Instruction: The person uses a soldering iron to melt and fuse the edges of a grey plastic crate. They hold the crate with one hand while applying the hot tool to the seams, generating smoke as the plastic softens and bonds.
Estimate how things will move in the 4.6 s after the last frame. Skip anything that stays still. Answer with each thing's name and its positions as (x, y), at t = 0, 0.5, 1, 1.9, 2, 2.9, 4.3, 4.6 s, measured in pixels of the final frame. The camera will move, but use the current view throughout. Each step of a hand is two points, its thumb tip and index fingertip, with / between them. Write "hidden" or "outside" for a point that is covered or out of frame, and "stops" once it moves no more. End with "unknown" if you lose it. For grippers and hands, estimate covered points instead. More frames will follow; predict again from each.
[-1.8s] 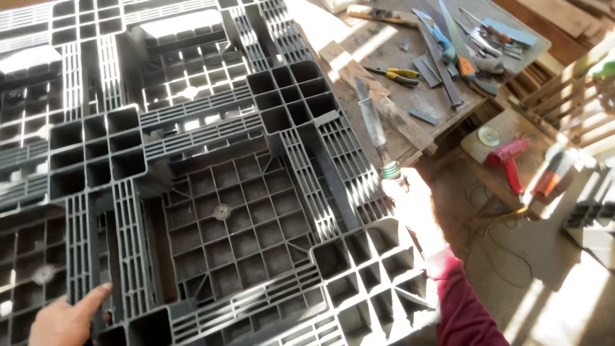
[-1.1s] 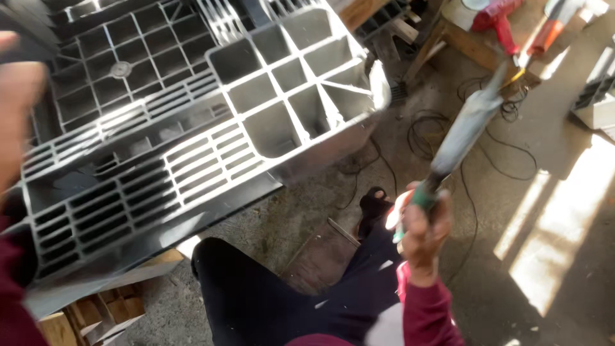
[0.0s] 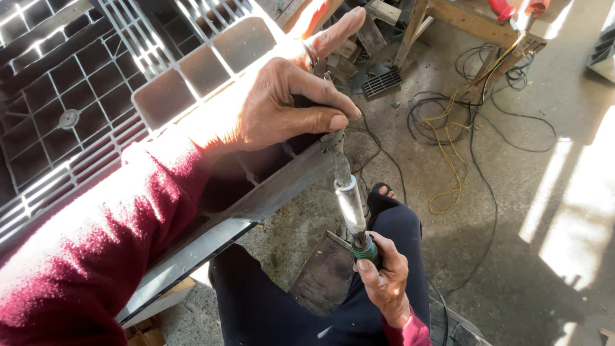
soldering iron with green handle: (356, 223) (352, 223) (344, 217) (344, 219) (344, 220) (347, 227) (346, 233) (343, 232)
left hand: (342, 131)/(354, 117) (339, 134)/(348, 120) (333, 134)/(342, 115) (329, 111)/(341, 128) (339, 127)/(341, 129) (331, 117)/(338, 144) (334, 118)/(339, 135) (335, 123)/(339, 143)
right hand: (359, 259)/(363, 234) (356, 259)/(363, 233) (346, 256)/(350, 228) (343, 259)/(348, 230) (344, 262)/(348, 231) (349, 265)/(355, 237) (353, 272)/(355, 248) (347, 266)/(353, 240)

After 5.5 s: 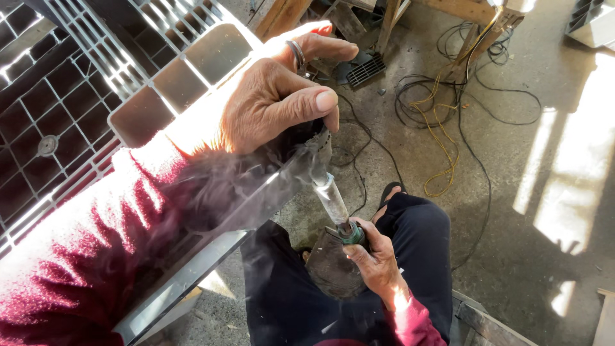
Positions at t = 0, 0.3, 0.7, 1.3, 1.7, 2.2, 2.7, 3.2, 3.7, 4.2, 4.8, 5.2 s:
soldering iron with green handle: (339, 215) (338, 214) (336, 214) (340, 217) (340, 216) (337, 217) (336, 216) (336, 216) (342, 218) (342, 216) (346, 226) (344, 225)
right hand: (345, 250)/(345, 222) (344, 250)/(344, 222) (344, 248)/(344, 221) (347, 249)/(349, 227) (346, 249)/(348, 225) (342, 248)/(344, 224) (343, 248)/(345, 223) (342, 249)/(344, 224) (351, 252)/(354, 229) (353, 251)/(359, 230) (350, 258)/(354, 238) (350, 255)/(353, 232)

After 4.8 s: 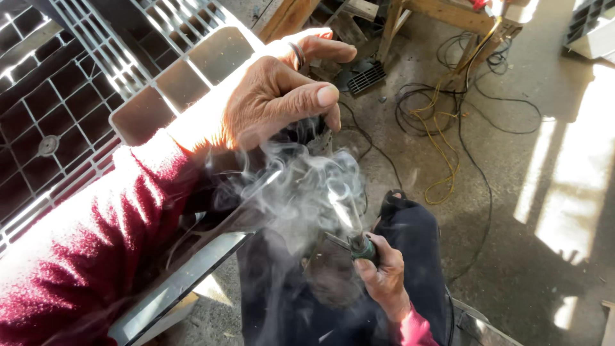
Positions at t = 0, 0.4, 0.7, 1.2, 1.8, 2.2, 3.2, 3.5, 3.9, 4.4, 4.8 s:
soldering iron with green handle: (352, 226) (349, 225) (351, 223) (345, 225) (345, 224) (343, 222) (355, 223) (353, 225) (342, 228) (382, 235) (368, 226)
left hand: (332, 101)/(332, 122) (337, 100)/(338, 124) (344, 99)/(346, 126) (352, 112)/(349, 129) (346, 112)/(345, 127) (344, 112)/(344, 126) (337, 103)/(341, 124) (339, 106)/(344, 123) (342, 100)/(346, 122) (330, 79)/(347, 92) (332, 89)/(347, 106)
right hand: (355, 258)/(359, 238) (356, 255)/(359, 232) (359, 255)/(359, 228) (348, 254)/(349, 229) (347, 254)/(351, 228) (346, 252)/(349, 226) (361, 253)/(363, 233) (357, 254)/(361, 231) (348, 267)/(344, 249) (355, 283)/(374, 254) (373, 271)/(386, 248)

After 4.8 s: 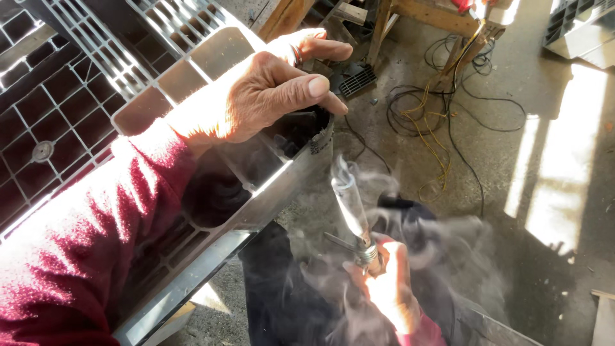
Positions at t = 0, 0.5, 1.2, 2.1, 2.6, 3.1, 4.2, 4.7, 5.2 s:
soldering iron with green handle: (358, 227) (346, 217) (368, 226) (393, 232) (353, 211) stops
left hand: (322, 92)/(337, 109) (323, 96)/(332, 117) (313, 93)/(330, 116) (319, 104)/(343, 118) (285, 139)/(288, 101) (285, 197)/(280, 114) (285, 196)/(278, 128) (289, 200)/(281, 111) (288, 200)/(281, 109)
right hand: (363, 271)/(375, 249) (352, 259)/(363, 227) (397, 286)/(405, 237) (424, 282)/(425, 233) (364, 243)/(369, 209) (361, 243)/(370, 210) (357, 239)/(366, 206) stops

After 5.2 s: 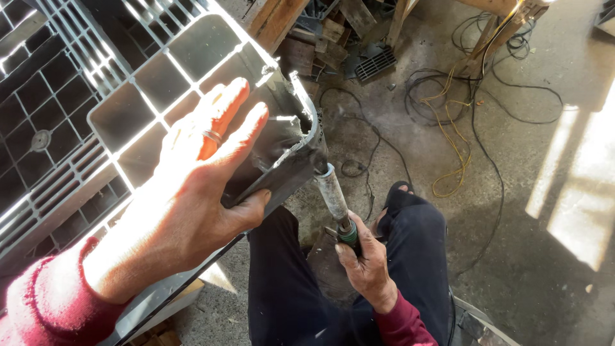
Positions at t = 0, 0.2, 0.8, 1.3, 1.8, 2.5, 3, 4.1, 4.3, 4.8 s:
soldering iron with green handle: (339, 210) (341, 210) (338, 216) (345, 221) (345, 222) (344, 223) (343, 224) (343, 226) (348, 226) (338, 229)
left hand: (263, 204)/(259, 109) (261, 204)/(258, 109) (259, 205)/(253, 109) (262, 214)/(254, 120) (251, 216)/(241, 121) (255, 211)/(244, 112) (256, 211)/(247, 114) (262, 200)/(252, 114) (259, 210)/(248, 118) (258, 160)/(263, 98)
right hand: (340, 245)/(351, 212) (345, 249)/(349, 215) (346, 259)/(345, 221) (347, 258)/(355, 224) (348, 260)/(357, 227) (345, 256)/(355, 223) (342, 258)/(359, 223) (353, 274)/(349, 237) (361, 272)/(352, 237) (358, 280)/(345, 250)

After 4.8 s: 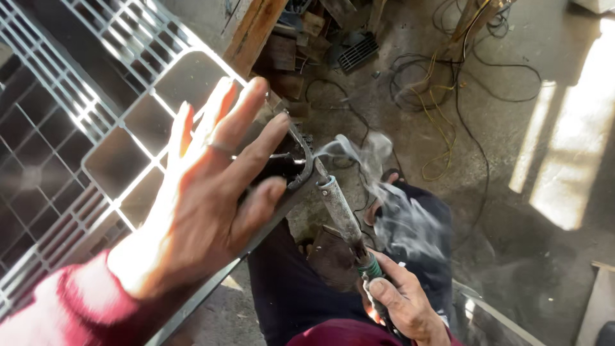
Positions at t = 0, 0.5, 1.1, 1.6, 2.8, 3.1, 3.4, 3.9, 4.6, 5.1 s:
soldering iron with green handle: (352, 235) (347, 258) (343, 267) (329, 258) (325, 254) (329, 260) (325, 287) (327, 286) (355, 253) (357, 237)
left hand: (278, 188)/(277, 122) (307, 144)/(317, 134) (309, 143)/(313, 140) (312, 127)/(312, 132) (318, 124)/(315, 135) (314, 126)/(314, 137) (316, 123)/(319, 132) (318, 129)/(321, 138) (309, 138)/(310, 137) (304, 136)/(307, 136)
right hand: (377, 286)/(360, 253) (384, 301)/(356, 279) (374, 316)/(355, 284) (343, 306)/(342, 275) (335, 282)/(343, 259) (342, 293)/(342, 266) (374, 310)/(335, 321) (367, 307)/(341, 329) (381, 293)/(357, 263) (391, 280)/(373, 249)

